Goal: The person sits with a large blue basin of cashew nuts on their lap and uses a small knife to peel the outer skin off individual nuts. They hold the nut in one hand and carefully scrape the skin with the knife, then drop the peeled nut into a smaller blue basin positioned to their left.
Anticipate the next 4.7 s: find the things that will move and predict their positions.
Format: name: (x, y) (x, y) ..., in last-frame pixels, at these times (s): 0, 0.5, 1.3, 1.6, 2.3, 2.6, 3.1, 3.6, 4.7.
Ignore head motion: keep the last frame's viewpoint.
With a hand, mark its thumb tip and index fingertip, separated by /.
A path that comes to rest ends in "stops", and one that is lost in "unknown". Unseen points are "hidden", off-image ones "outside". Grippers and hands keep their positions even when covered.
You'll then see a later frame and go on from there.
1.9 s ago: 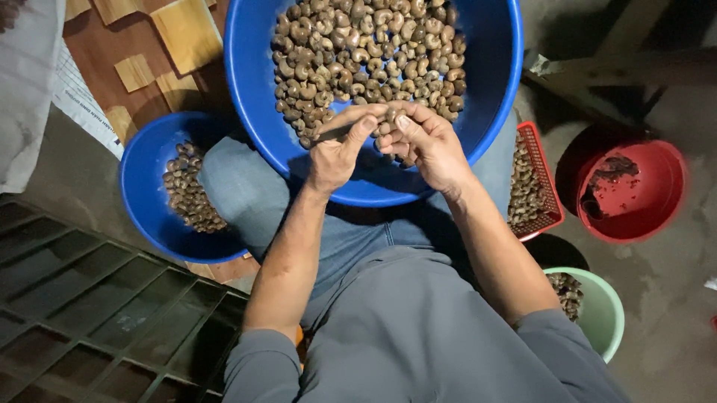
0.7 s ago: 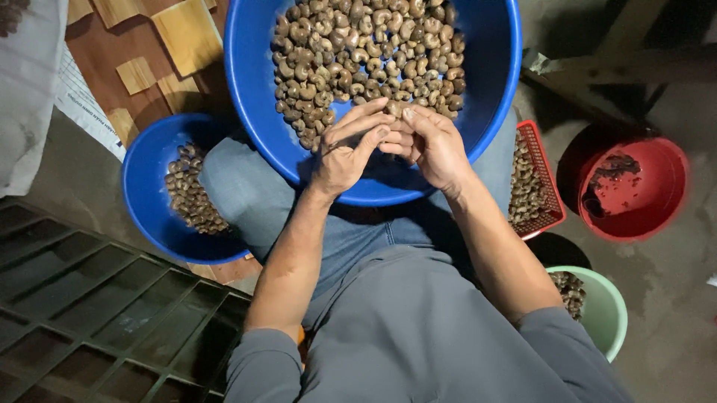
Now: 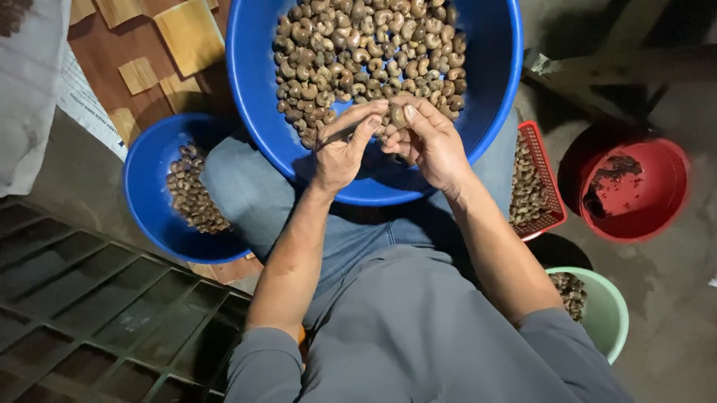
small grey knife: (343, 132) (355, 139) (349, 130) (343, 129) (342, 131) (343, 132) (347, 135) (350, 131) (294, 109)
left hand: (376, 116)/(384, 105) (389, 126)/(396, 114) (375, 118)/(387, 108) (369, 116)/(381, 108) (371, 116)/(385, 106) (374, 117)/(384, 107) (383, 122)/(391, 111) (384, 120)/(389, 111) (309, 94)/(319, 79)
right hand: (411, 109)/(395, 102) (416, 104)/(397, 104) (411, 108)/(398, 99) (404, 120)/(396, 105) (403, 115)/(404, 99) (398, 119)/(400, 100) (403, 119)/(402, 101) (405, 125)/(402, 109) (549, 226)/(561, 211)

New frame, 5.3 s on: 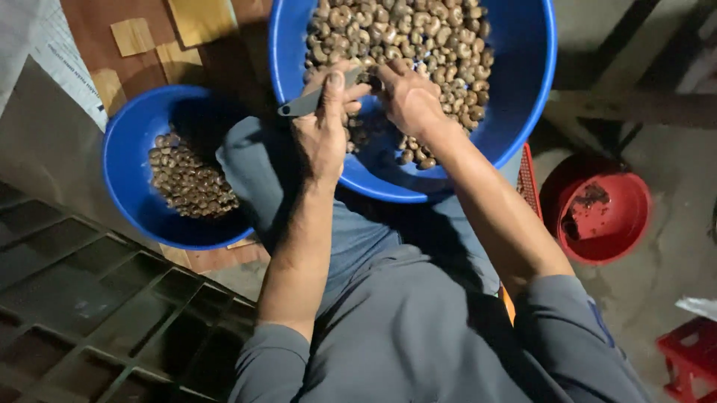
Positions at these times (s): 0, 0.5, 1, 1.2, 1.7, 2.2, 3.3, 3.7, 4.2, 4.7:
small grey knife: (318, 96) (333, 102) (381, 126) (383, 127) (336, 106) (336, 110) (387, 134) stops
left hand: (335, 82)/(346, 65) (354, 81)/(364, 73) (408, 116)/(415, 107) (407, 116)/(417, 107) (354, 85)/(364, 78) (355, 94)/(362, 86) (415, 125)/(423, 118) (412, 122)/(420, 114) stops
right hand: (385, 96)/(380, 76) (373, 117)/(379, 97) (424, 122)/(417, 116) (425, 125)/(419, 122) (395, 125)/(396, 112) (366, 127)/(366, 114) (433, 122)/(429, 114) (428, 128)/(429, 114) stops

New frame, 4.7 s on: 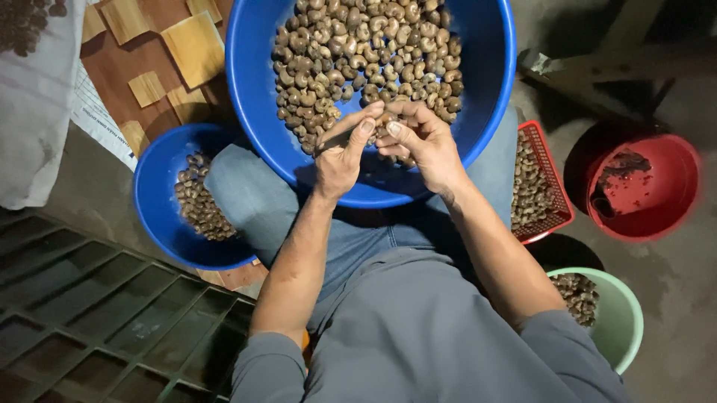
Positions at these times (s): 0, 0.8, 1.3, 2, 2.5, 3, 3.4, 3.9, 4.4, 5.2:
small grey knife: (342, 137) (343, 138) (343, 140) (344, 142) (343, 142) (342, 141) (347, 143) (343, 140) (345, 143) (353, 146)
left hand: (371, 121)/(378, 108) (364, 123)/(376, 105) (367, 125)/(377, 109) (371, 126)/(380, 110) (371, 125)/(381, 115) (369, 127)/(378, 114) (377, 127)/(385, 114) (368, 123)/(380, 108) (376, 127)/(385, 114) (389, 133)/(395, 126)
right hand: (393, 123)/(390, 107) (407, 115)/(403, 114) (406, 116)/(400, 107) (401, 125)/(398, 110) (394, 128)/(397, 112) (395, 128)/(394, 110) (401, 125)/(394, 112) (391, 130)/(396, 109) (393, 129)/(395, 109) (389, 137)/(398, 107)

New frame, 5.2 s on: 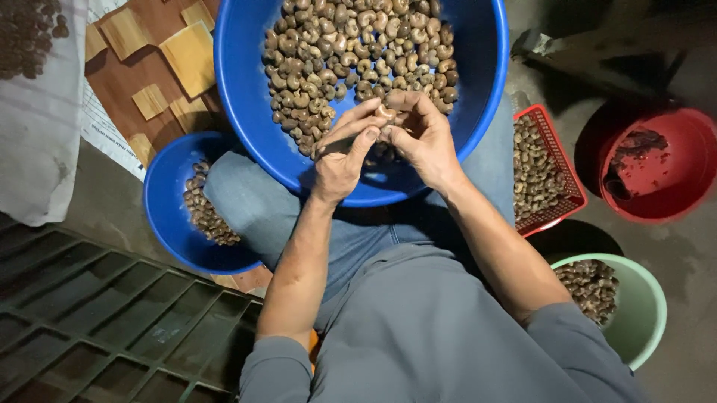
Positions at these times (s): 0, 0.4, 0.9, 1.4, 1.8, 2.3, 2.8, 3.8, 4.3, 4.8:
small grey knife: (344, 143) (339, 138) (335, 138) (322, 125) (301, 124) (266, 117) (255, 120) (332, 140) stops
handful of cashew nuts: (387, 114) (385, 121) (385, 118) (519, 145) hidden hidden hidden hidden hidden hidden
left hand: (378, 128)/(385, 120) (366, 120)/(375, 110) (361, 121)/(371, 110) (340, 110)/(349, 101) (315, 108)/(324, 98) (272, 107)/(281, 80) (260, 108)/(274, 83) (363, 124)/(373, 107) (355, 122)/(366, 102) (364, 126)/(375, 111)
right hand: (383, 131)/(390, 100) (383, 132)/(388, 102) (380, 135)/(389, 96) (491, 142)/(510, 118) (578, 272)/(594, 255) (536, 124)/(547, 102) (358, 90)/(346, 69) (401, 113)/(392, 99) (391, 120)/(393, 93) (395, 120)/(391, 93)

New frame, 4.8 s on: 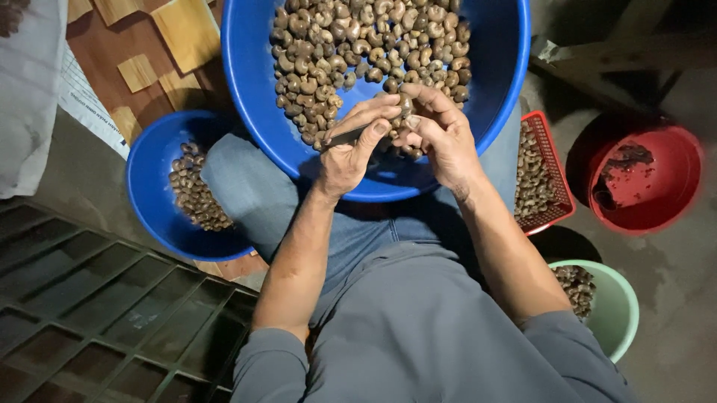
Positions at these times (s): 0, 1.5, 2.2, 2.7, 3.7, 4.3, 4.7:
left hand: (384, 121)/(396, 106) (373, 112)/(387, 99) stops
right hand: (412, 117)/(408, 88) (396, 124)/(394, 94) (407, 114)/(400, 97) (408, 114)/(403, 92) (406, 121)/(399, 94) (410, 110)/(400, 96) (407, 112)/(397, 95)

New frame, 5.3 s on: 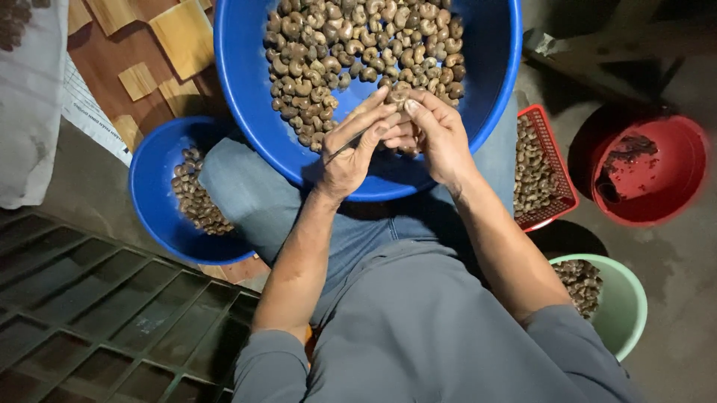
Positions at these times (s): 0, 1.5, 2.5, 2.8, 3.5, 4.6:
small grey knife: (350, 141) (354, 138) (329, 126) (319, 107) (219, 114) (195, 117)
handful of cashew nuts: (399, 102) (397, 107) (457, 131) hidden hidden hidden
left hand: (385, 123)/(394, 105) (386, 123)/(395, 107) (353, 105)/(362, 106) (331, 93)/(337, 76) (235, 102)/(225, 76) (201, 104)/(203, 75)
right hand: (414, 104)/(396, 94) (406, 113)/(389, 111) (463, 128)/(450, 114) (560, 198)/(551, 199) (548, 148)/(552, 132) (363, 149)/(347, 127)

